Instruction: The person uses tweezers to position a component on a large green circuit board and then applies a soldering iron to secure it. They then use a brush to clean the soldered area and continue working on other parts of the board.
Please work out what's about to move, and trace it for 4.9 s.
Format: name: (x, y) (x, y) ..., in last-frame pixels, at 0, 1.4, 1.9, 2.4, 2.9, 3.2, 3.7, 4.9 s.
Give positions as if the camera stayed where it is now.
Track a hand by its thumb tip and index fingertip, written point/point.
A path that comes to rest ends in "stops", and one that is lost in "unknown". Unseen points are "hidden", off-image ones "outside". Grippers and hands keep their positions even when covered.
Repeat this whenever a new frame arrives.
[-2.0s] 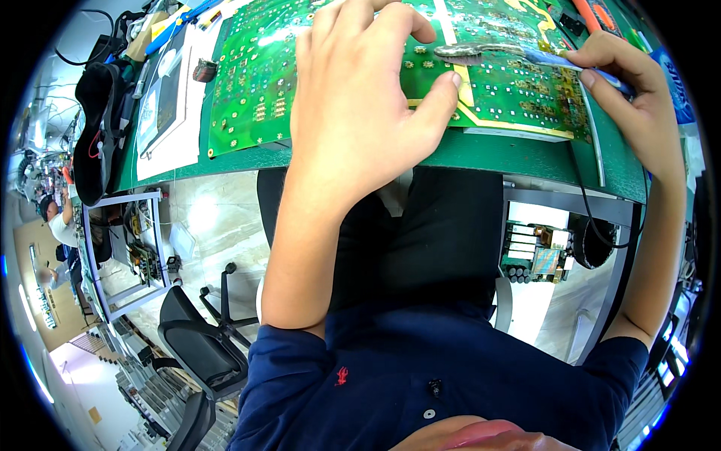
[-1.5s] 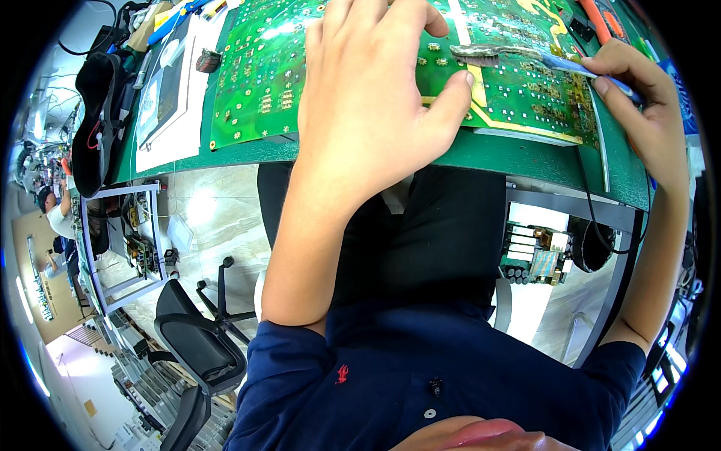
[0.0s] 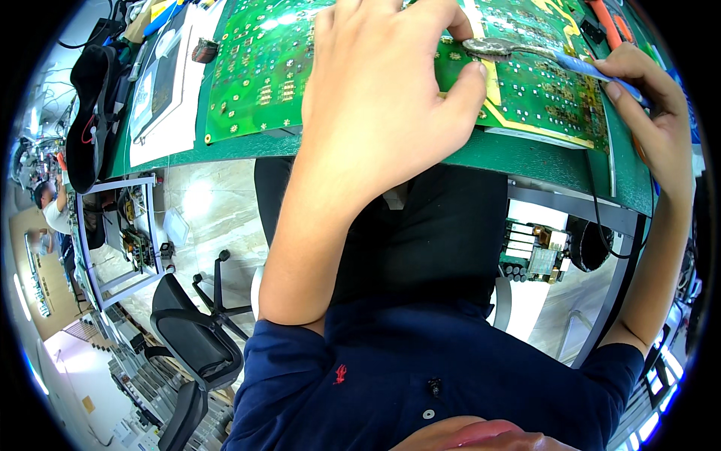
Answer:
blue-handled toothbrush: (562, 59) (567, 59) (578, 53) (573, 59) (576, 47) (580, 28) (578, 43) (576, 53)
left hand: (461, 53)/(440, 40) (457, 43)/(432, 43) (451, 37)/(425, 41) (448, 32)/(423, 42) (449, 26)/(421, 41) (437, 14)/(416, 38) outside/(403, 22) (438, 41)/(417, 56)
right hand: (618, 91)/(605, 69) (622, 90)/(610, 68) (628, 90)/(616, 69) (627, 91)/(616, 68) (628, 87)/(618, 64) (629, 75)/(620, 52) (630, 84)/(621, 60) (626, 85)/(612, 64)

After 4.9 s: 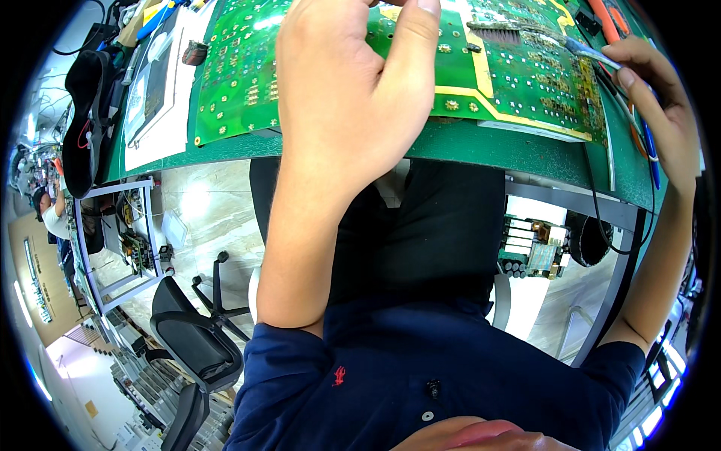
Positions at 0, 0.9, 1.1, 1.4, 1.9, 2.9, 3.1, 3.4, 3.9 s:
blue-handled toothbrush: (572, 45) (572, 45) (572, 44) (578, 17) (576, 12) (584, 7) (584, 7) (585, 7) (591, 5)
left hand: (428, 34)/(408, 50) (435, 45)/(417, 43) (437, 49)/(421, 43) (445, 54)/(429, 42) (454, 56)/(440, 35) outside outside outside outside
right hand: (623, 78)/(609, 56) (622, 82)/(609, 60) (625, 79)/(611, 56) (628, 64)/(614, 41) (624, 56)/(612, 35) (629, 47)/(617, 31) (627, 45)/(617, 32) (627, 44)/(617, 31) (633, 47)/(622, 30)

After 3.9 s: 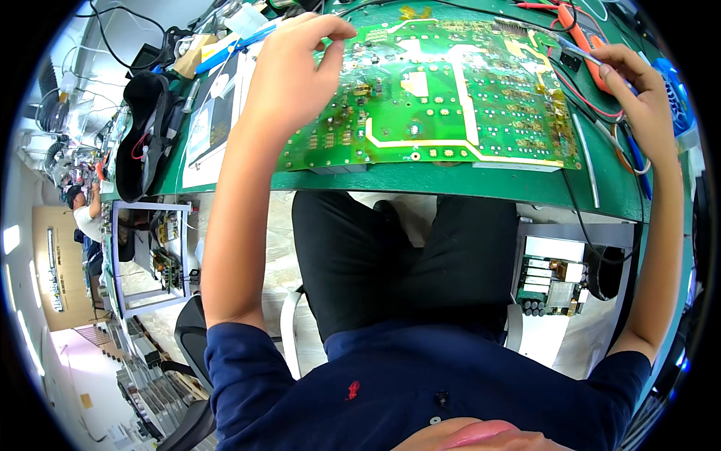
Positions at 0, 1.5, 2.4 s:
left hand: (339, 43)/(347, 32) (401, 257)/(397, 249) (393, 259)/(392, 242)
right hand: (603, 70)/(593, 57) outside (373, 37)/(377, 36)

